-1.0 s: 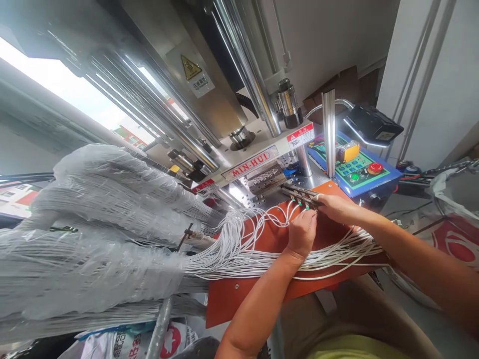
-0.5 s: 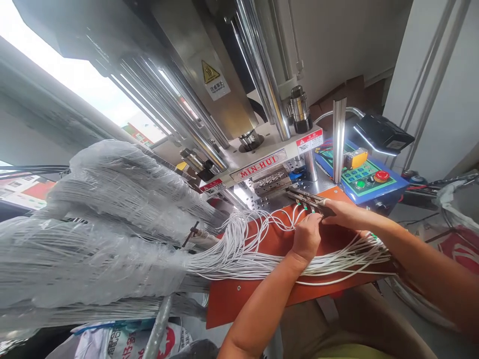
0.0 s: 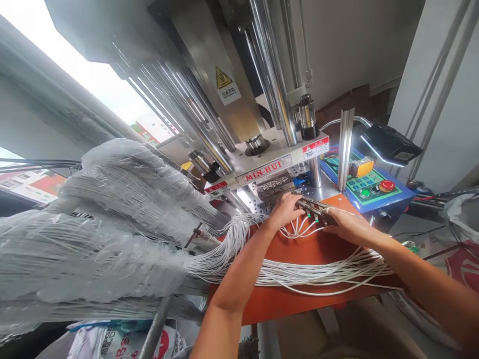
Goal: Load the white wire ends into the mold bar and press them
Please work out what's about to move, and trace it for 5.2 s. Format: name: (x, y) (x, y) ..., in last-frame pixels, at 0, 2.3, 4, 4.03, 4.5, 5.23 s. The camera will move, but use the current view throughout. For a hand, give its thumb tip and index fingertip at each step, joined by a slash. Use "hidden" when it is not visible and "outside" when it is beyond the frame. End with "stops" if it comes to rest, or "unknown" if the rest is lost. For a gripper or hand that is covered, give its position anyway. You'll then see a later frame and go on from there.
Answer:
dark metal mold bar: (315, 210) (276, 182) hidden hidden hidden (281, 178)
small bunch of white wires: (299, 228) (275, 197) (275, 197) (274, 197) (272, 203) (282, 189)
left hand: (304, 211)/(303, 196) (262, 187)/(258, 187) (266, 192)/(273, 183) (268, 192)/(275, 181) (271, 194)/(276, 186) (283, 191)/(283, 191)
right hand: (326, 226)/(326, 219) (283, 179)/(281, 181) (286, 178)/(275, 178) (287, 178)/(276, 178) (284, 183)/(274, 184) (297, 179)/(291, 176)

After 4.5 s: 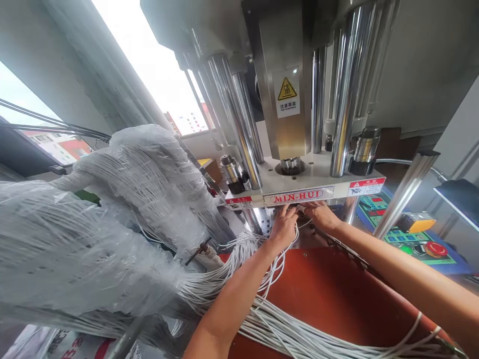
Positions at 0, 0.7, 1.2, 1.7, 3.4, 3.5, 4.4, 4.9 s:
dark metal mold bar: hidden (308, 207) (306, 207) (304, 207) (299, 208) stops
small bunch of white wires: (293, 233) (308, 219) (299, 218) (302, 220) (282, 238) (281, 239) (281, 241) (283, 237)
left hand: (294, 222)/(301, 214) (309, 222)/(308, 222) (301, 222)/(303, 218) (301, 226)/(306, 221) (299, 224)/(303, 211) (301, 225)/(305, 214) (299, 222)/(302, 215) (303, 219)/(309, 212)
right hand: (310, 213)/(298, 211) (326, 212)/(318, 206) (317, 204)/(313, 205) (312, 204)/(311, 202) stops

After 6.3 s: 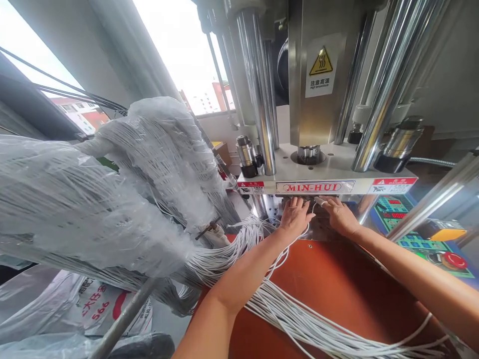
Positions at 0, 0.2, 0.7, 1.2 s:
dark metal mold bar: (313, 201) (312, 202) (304, 205) (299, 202)
small bunch of white wires: (302, 232) (302, 234) (299, 223) (299, 223)
left hand: (314, 215)/(310, 204) (312, 216)/(309, 205) (292, 242)/(296, 232) (303, 295)/(311, 287)
right hand: (332, 212)/(316, 200) (331, 213)/(316, 203) (322, 212)/(305, 204) (310, 207)/(294, 201)

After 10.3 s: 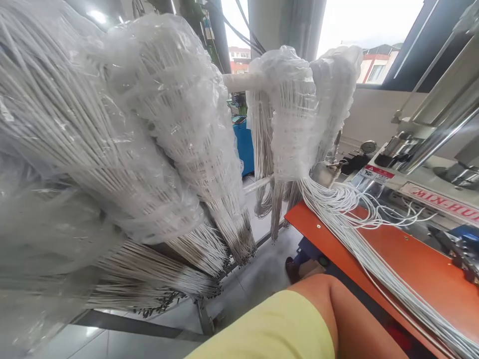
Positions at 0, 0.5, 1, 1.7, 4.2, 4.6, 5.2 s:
dark metal mold bar: (461, 255) (461, 255) (461, 255) (461, 255) outside outside outside
small bunch of white wires: hidden hidden hidden (423, 255) outside (440, 304) (416, 282)

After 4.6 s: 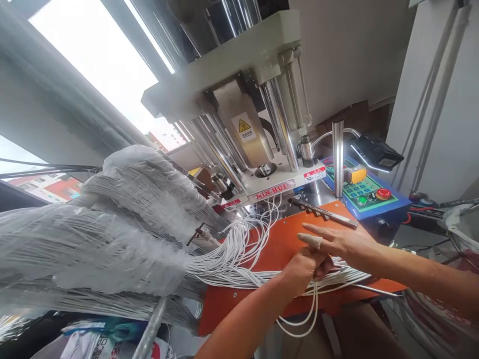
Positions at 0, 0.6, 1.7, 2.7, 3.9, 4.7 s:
dark metal mold bar: (323, 212) (317, 209) (315, 220) stops
small bunch of white wires: (311, 297) (303, 278) (303, 278) (303, 274) (300, 268) (300, 264)
left hand: (330, 244)/(332, 261) (319, 236)/(313, 237) (318, 238)/(319, 239) (316, 239)/(317, 242) (301, 224)/(303, 225) (307, 229)/(306, 230)

